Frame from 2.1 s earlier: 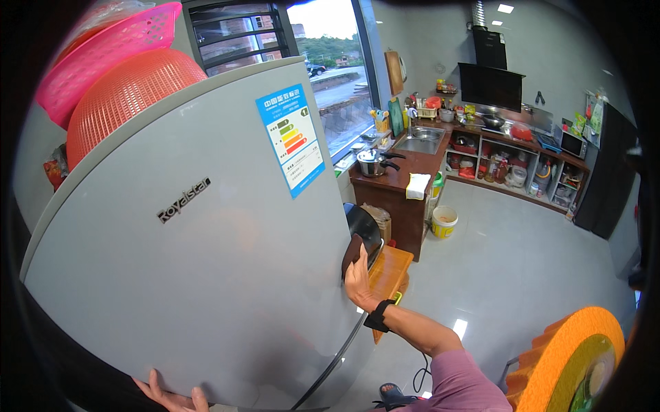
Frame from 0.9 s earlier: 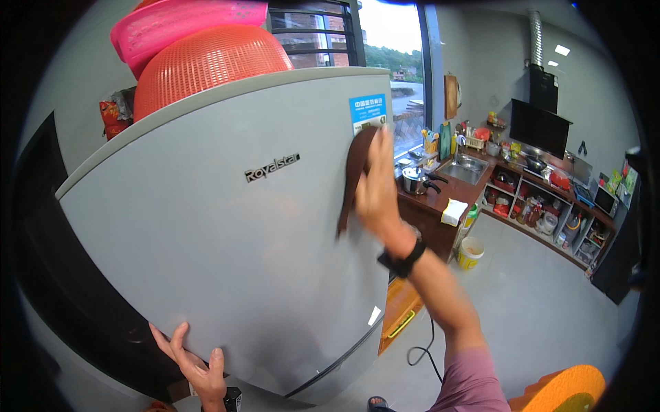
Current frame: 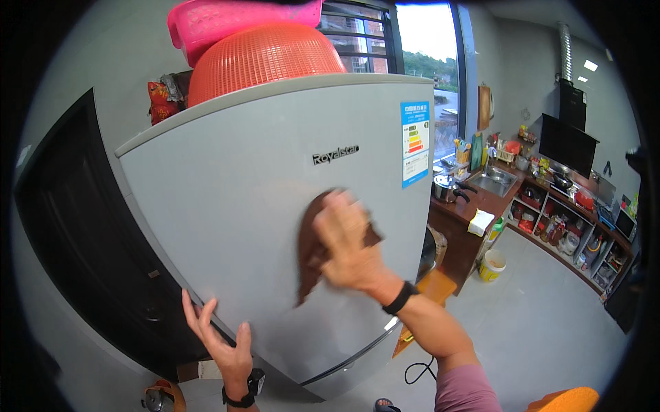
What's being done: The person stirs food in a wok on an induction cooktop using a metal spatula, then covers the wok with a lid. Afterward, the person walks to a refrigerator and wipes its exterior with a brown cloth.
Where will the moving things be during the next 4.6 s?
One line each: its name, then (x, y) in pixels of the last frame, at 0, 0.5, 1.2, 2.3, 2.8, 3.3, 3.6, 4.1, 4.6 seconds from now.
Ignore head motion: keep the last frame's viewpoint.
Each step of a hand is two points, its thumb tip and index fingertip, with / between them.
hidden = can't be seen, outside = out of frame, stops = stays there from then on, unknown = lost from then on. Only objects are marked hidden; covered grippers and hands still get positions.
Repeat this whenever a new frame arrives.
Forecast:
brown cloth: (325, 235) (274, 225) (168, 209) (355, 284) (367, 285) (377, 285) (349, 309) (316, 194) (354, 150)
left hand: (242, 328)/(213, 300) (277, 342)/(250, 323) (236, 359)/(211, 341) outside outside outside (382, 409)/(379, 406) (300, 367)/(284, 360) (276, 325)/(254, 318)
right hand: (318, 249)/(322, 206) (259, 267)/(254, 215) (176, 224)/(150, 207) (361, 288)/(364, 263) (403, 240)/(402, 224) (371, 287)/(372, 272) (350, 317)/(341, 311) (306, 220)/(316, 191) (344, 174)/(353, 139)

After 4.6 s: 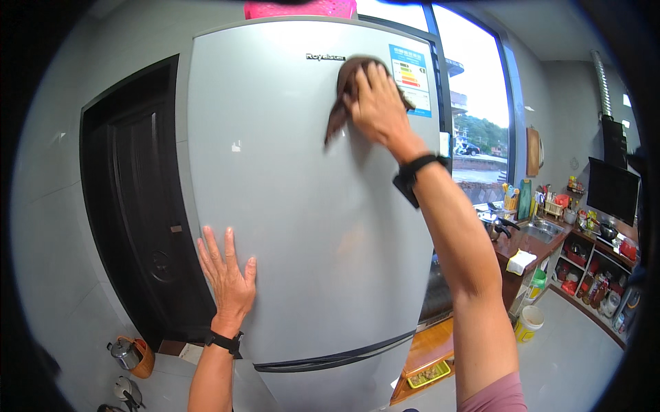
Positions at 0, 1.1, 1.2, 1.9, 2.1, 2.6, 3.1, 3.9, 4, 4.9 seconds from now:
brown cloth: (358, 87) (390, 226) (396, 214) (402, 280) (403, 266) (437, 108) (425, 269) (338, 83) (307, 86) (234, 281)
left hand: (251, 260)/(229, 228) (243, 259)/(224, 229) (243, 259)/(224, 229) (242, 258)/(222, 228) (245, 258)/(225, 229) (245, 263)/(224, 233) (245, 262)/(224, 232) (236, 356)/(222, 336) (241, 366)/(227, 348) (254, 277)/(217, 261)
right hand: (349, 107)/(357, 78) (384, 233)/(383, 210) (394, 224)/(393, 200) (386, 299)/(404, 273) (387, 282)/(407, 260) (437, 106)/(436, 102) (423, 269)/(430, 257) (309, 97)/(324, 79) (283, 103)/(301, 85) (279, 273)/(259, 264)

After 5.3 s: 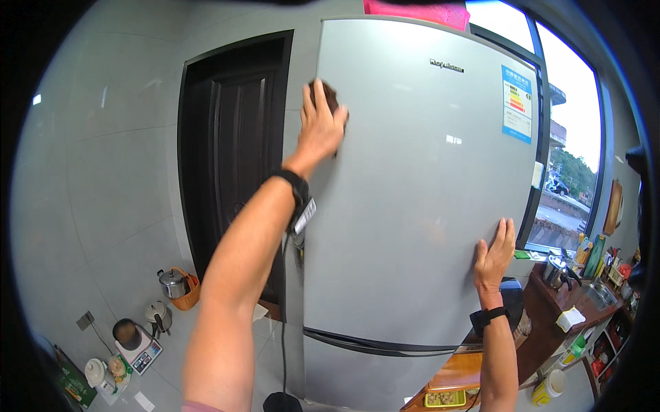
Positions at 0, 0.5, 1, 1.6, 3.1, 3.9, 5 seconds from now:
brown cloth: (327, 101) (318, 210) (351, 176) (339, 150) (344, 267) (327, 151) (471, 199)
left hand: (345, 109)/(315, 81) (336, 231)/(323, 196) (375, 207)/(373, 174) (368, 173)/(354, 139) (355, 288)/(363, 269) (351, 168)/(342, 139) (293, 380)/(292, 369)
right hand: (484, 238)/(505, 218) (478, 246)/(500, 226) (477, 245)/(498, 226) (476, 248)/(497, 228) (478, 248)/(499, 228) (480, 248)/(499, 230) (485, 197)/(492, 174)

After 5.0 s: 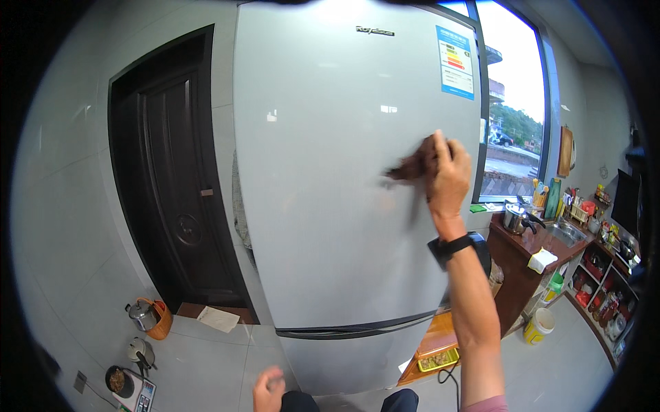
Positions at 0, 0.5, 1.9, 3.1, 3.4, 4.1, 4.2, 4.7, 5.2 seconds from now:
brown cloth: (418, 164) (310, 166) (461, 153) (466, 175) (302, 194) (460, 182) (451, 229) (436, 242) (287, 207)
left hand: (284, 385)/(279, 374) (321, 375)/(318, 360) (294, 326)/(259, 304) (293, 330)/(265, 302) (289, 327)/(264, 302) (289, 332)/(259, 303) (290, 331)/(258, 303) (295, 329)/(262, 302) (294, 351)/(281, 328)
right hand: (433, 159)/(437, 135) (302, 155)/(297, 121) (467, 141)/(480, 135) (453, 173)/(476, 157) (297, 229)/(286, 199) (472, 163)/(472, 169) (461, 213)/(465, 209) (416, 240)/(450, 233) (289, 221)/(267, 198)

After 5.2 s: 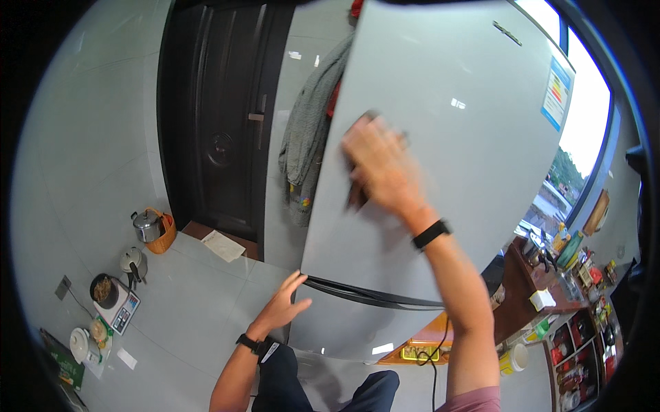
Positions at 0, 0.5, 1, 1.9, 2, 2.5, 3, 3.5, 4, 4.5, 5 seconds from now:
brown cloth: (366, 154) (353, 246) (366, 92) (311, 202) (307, 237) (349, 77) (303, 252) (433, 168) (446, 212) (447, 196) (515, 161)
left hand: (309, 302)/(302, 274) (318, 337)/(318, 317) (322, 362)/(323, 345) (296, 362)/(295, 346) (291, 356)/(290, 342) (295, 340)/(294, 327) (284, 347)/(284, 335) (308, 339)/(309, 329) (267, 354)/(267, 344) (286, 345)/(286, 332) (287, 310)/(281, 287)
right hand: (361, 169)/(351, 137) (351, 262)/(333, 243) (357, 109)/(358, 73) (310, 209)/(318, 202) (300, 255)/(304, 241) (330, 102)/(330, 79) (311, 271)/(300, 254) (413, 181)/(432, 157) (424, 224)/(457, 206) (424, 209)/(451, 186) (494, 157)/(528, 158)

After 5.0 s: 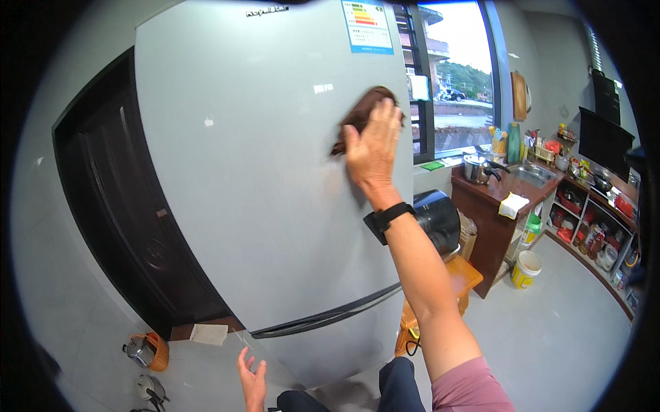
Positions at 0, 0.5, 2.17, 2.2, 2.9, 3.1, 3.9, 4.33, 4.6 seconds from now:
brown cloth: (369, 115) (402, 263) (396, 171) (398, 179) (275, 307) (286, 304) (310, 354) (399, 302) (398, 267)
left hand: (264, 365)/(248, 349) (276, 373)/(266, 358) (288, 407)/(283, 397) (289, 407)/(284, 398) (300, 403)/(296, 393) (297, 411)/(292, 399) (302, 400)/(298, 389) outside/(301, 407) (315, 407)/(310, 398)
right hand: (344, 128)/(381, 103) (391, 263)/(402, 262) (375, 182)/(409, 163) (381, 186)/(417, 169) (279, 326)/(273, 309) (296, 320)/(291, 305) (315, 366)/(306, 363) (410, 308)/(402, 295) (383, 273)/(411, 255)

